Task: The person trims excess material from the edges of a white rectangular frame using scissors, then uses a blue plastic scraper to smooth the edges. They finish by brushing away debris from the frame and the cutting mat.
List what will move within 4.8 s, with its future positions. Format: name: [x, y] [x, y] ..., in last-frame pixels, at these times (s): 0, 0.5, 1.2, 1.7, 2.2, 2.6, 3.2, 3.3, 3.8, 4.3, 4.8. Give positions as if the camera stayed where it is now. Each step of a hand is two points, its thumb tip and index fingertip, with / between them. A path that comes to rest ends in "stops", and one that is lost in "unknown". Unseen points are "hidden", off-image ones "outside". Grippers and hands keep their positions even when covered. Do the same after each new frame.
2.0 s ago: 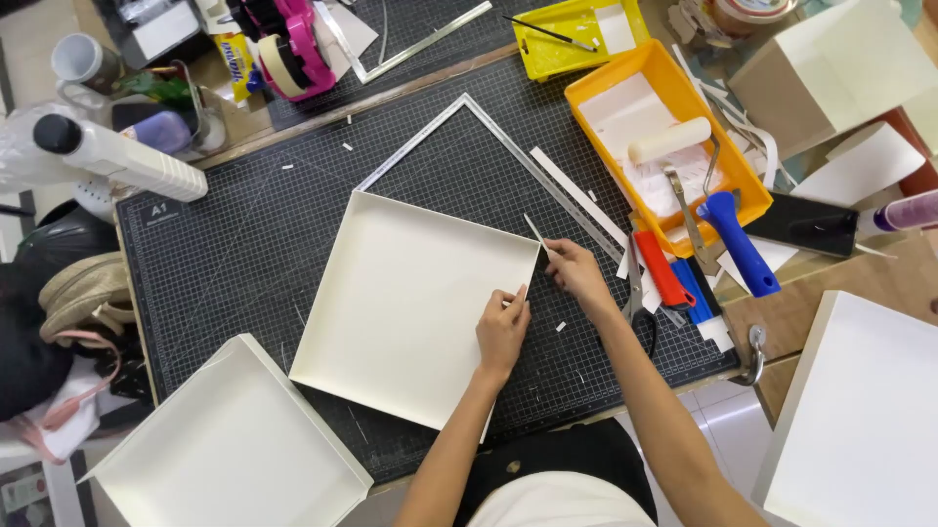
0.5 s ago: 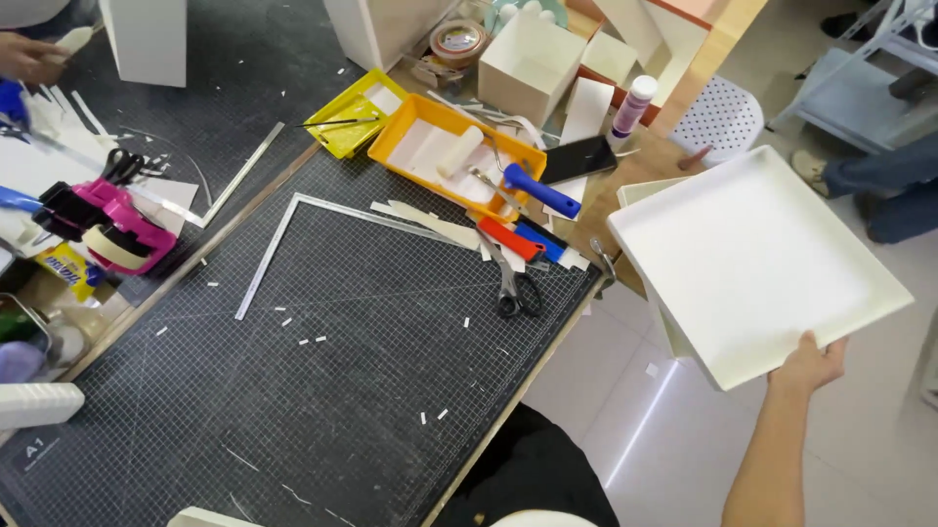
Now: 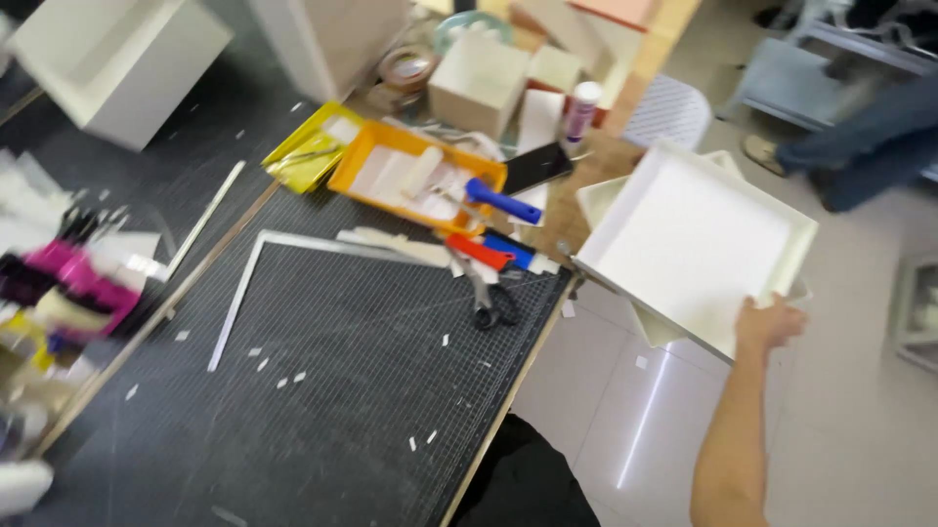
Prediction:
white shallow box tray: [696, 249] [652, 244] stops
white shallow box tray: hidden hidden [306, 404] [313, 427] [294, 463] [284, 467] [229, 494] [213, 470] [243, 381] [248, 373] [252, 360]
metal L-shaped ruler: [325, 244] [325, 244] [325, 244] [325, 244] [317, 247] [319, 253] [276, 262] [256, 242] [277, 294] [306, 336] [298, 330]
right hand: [760, 299]/[785, 294] [635, 301]/[652, 286] [413, 315]/[397, 305] [442, 286]/[433, 276] [412, 275]/[391, 265] [424, 267]/[415, 260] [374, 273]/[369, 276] [360, 266]/[355, 268] [358, 351]/[348, 347] [360, 378]/[350, 367] [353, 374]/[332, 358]

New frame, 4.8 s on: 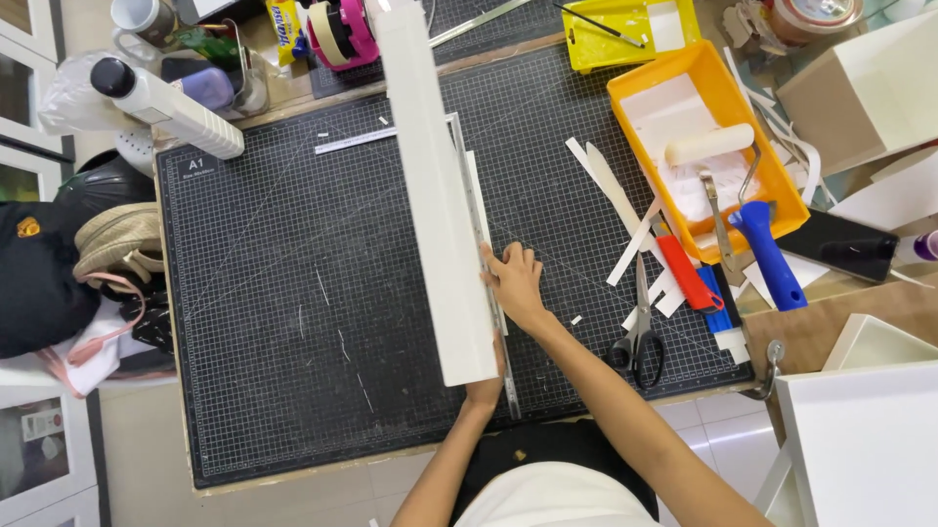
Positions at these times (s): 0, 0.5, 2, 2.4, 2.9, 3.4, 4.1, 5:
white shallow box tray: [440, 212] [434, 211] [453, 230] [450, 220] [454, 219] [437, 203] [364, 241] [400, 316]
metal L-shaped ruler: [469, 190] [475, 197] [460, 141] [359, 134] [364, 146] [470, 206] [480, 207] [524, 205]
red utility knife: [684, 271] [684, 271] [471, 159] [488, 243] [521, 364] [516, 274] [621, 294] [621, 294]
black-handled scissors: [642, 326] [642, 326] [642, 326] [642, 326] [642, 326] [642, 326] [642, 326] [667, 336]
white paper offcut strip: hidden hidden hidden hidden hidden [499, 247] [606, 193] [606, 193]
left hand: [499, 330]/[488, 317] [501, 329]/[487, 320] [444, 327]/[423, 322] [462, 346]/[441, 336] [492, 337]/[470, 321] [495, 334]/[475, 321] [459, 345]/[426, 330] [489, 382]/[479, 351]
right hand: [487, 273]/[482, 246] [573, 263]/[583, 236] [467, 200]/[474, 167] [492, 276]/[493, 243] [532, 395]/[522, 359] [513, 289]/[510, 257] [524, 356]/[520, 309] [650, 367]/[686, 343]

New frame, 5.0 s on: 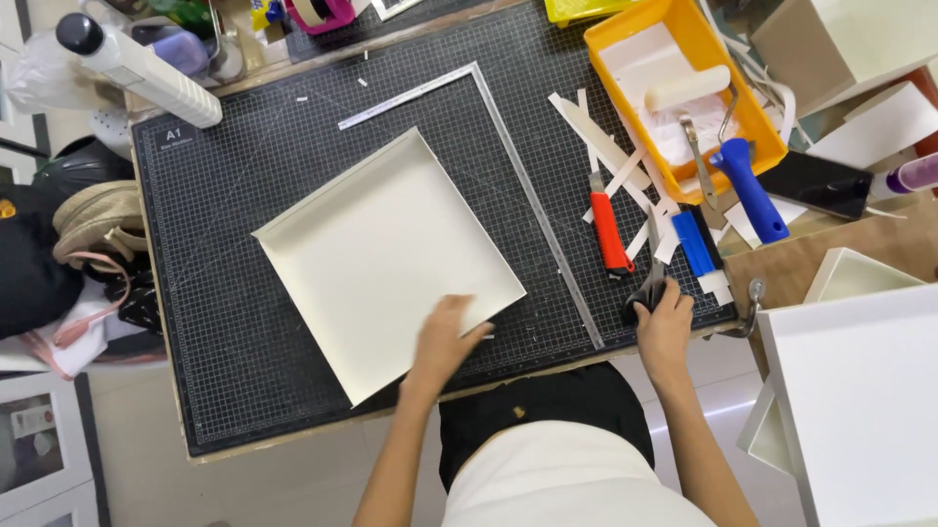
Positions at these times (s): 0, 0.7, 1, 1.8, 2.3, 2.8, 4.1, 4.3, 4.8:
white shallow box tray: [387, 263] [393, 245] [398, 228] [373, 233] [356, 235] [356, 233] stops
black-handled scissors: [652, 275] [610, 268] [557, 261] [584, 256] [593, 255] [591, 250] [579, 243] stops
left hand: [478, 326]/[467, 297] [455, 294]/[468, 257] [433, 307]/[441, 268] [439, 304]/[444, 262] [430, 303]/[436, 256] [431, 293]/[436, 251] [445, 296]/[449, 258] stops
right hand: [637, 307]/[670, 280] [595, 336]/[618, 256] [593, 338]/[580, 259] [579, 295]/[591, 260] [577, 290]/[592, 255] [579, 284]/[588, 254] [577, 276]/[569, 248] [578, 269]/[567, 247] [580, 269]/[573, 245]

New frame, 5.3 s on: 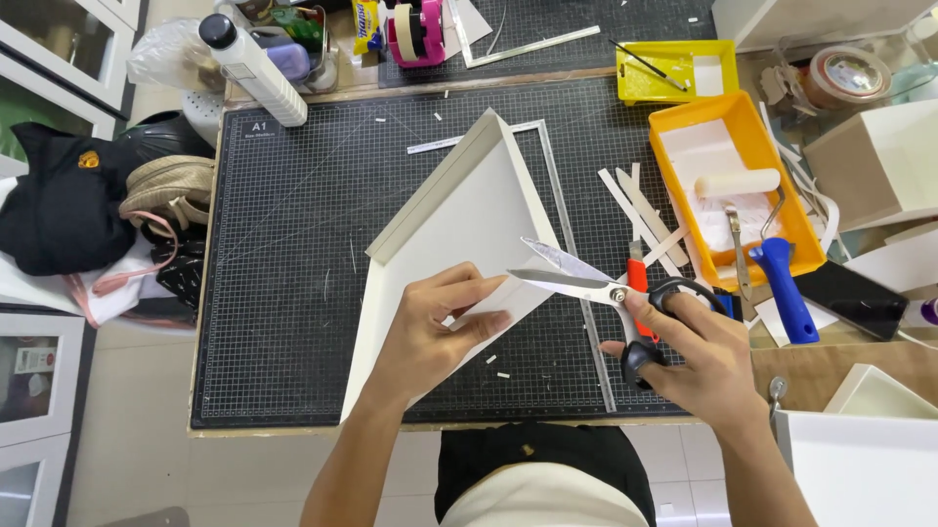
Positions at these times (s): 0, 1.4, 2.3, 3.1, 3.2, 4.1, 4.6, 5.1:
white shallow box tray: [450, 244] [452, 245] [453, 247] [455, 246] [455, 246] [454, 239] [453, 243] [380, 232]
black-handled scissors: [617, 294] [610, 291] [612, 288] [612, 301] [613, 301] [632, 281] [620, 297] [633, 282]
left hand: [510, 318]/[524, 282] [511, 317]/[524, 284] [511, 321]/[524, 286] [504, 325]/[517, 289] [504, 325]/[517, 289] [490, 319]/[502, 287] [489, 320]/[498, 287] [315, 240]/[294, 223]
right hand: [619, 339]/[625, 297] [609, 332]/[615, 291] [625, 326]/[616, 291] [616, 346]/[620, 304] [616, 341]/[621, 304] [616, 332]/[632, 289] [625, 330]/[624, 299] [601, 349]/[621, 261]

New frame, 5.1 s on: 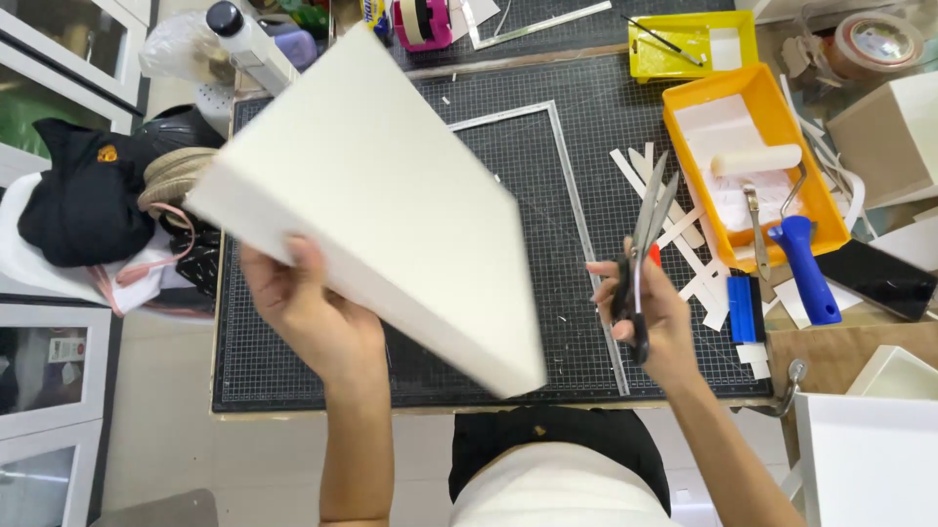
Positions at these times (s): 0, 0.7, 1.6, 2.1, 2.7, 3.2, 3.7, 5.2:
white shallow box tray: [378, 212] [428, 248] [483, 196] [517, 224] stops
black-handled scissors: [639, 261] [614, 240] [615, 157] [632, 151] [665, 290] [692, 298] [691, 294] [707, 294]
left hand: [312, 220]/[292, 205] [551, 273]/[541, 248] [570, 359]/[569, 300] [533, 349]/[546, 333] [527, 333]/[528, 314] [537, 330]/[539, 311] [541, 331]/[542, 312] [544, 332]/[547, 312]
right hand: [607, 329]/[627, 240] [581, 297]/[611, 220] [578, 186]/[607, 157] [606, 162]/[620, 142] [684, 357]/[696, 275] [738, 324]/[727, 287] [733, 309]/[724, 284] [742, 303]/[739, 287]

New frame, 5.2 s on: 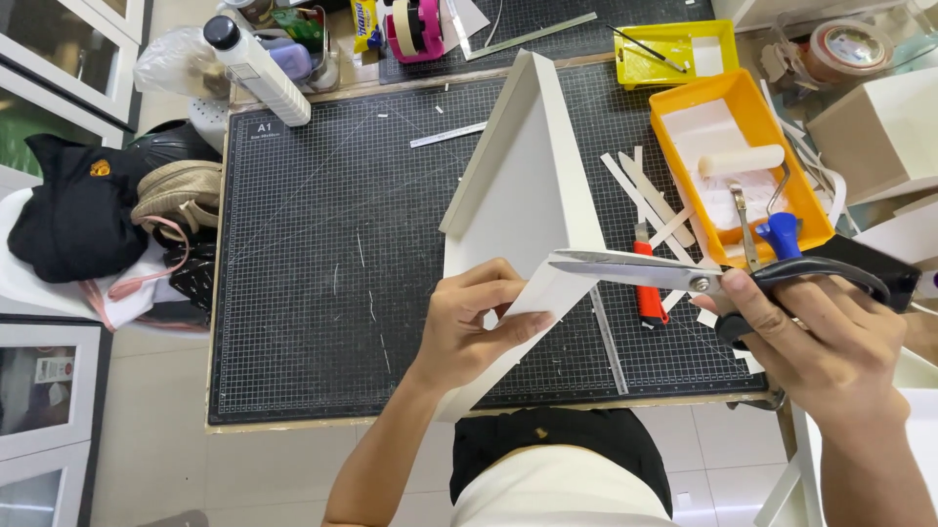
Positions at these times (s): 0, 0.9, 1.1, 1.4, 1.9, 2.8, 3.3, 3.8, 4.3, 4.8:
white shallow box tray: [517, 220] [520, 224] [520, 224] [521, 221] [449, 257] [434, 275] [444, 271] stops
black-handled scissors: [701, 281] [689, 280] [688, 278] [688, 276] [685, 248] [606, 327] [625, 331] [624, 328] [628, 325] [622, 306]
left hand: [546, 319]/[547, 301] [550, 326]/[552, 306] [550, 327]/[554, 304] [550, 327]/[553, 305] [346, 227]/[329, 233] [529, 276]/[502, 242] [543, 271]/[521, 243] [543, 273]/[514, 245] [543, 273]/[516, 246] [554, 275]/[531, 247]
right hand: [735, 289]/[731, 272] [733, 301]/[717, 266] [697, 305]/[713, 263] [721, 288]/[719, 262] [668, 332]/[663, 233] [583, 402]/[614, 300] [592, 406]/[641, 318] [592, 395]/[640, 317] [628, 381]/[646, 319] [586, 367]/[646, 290]

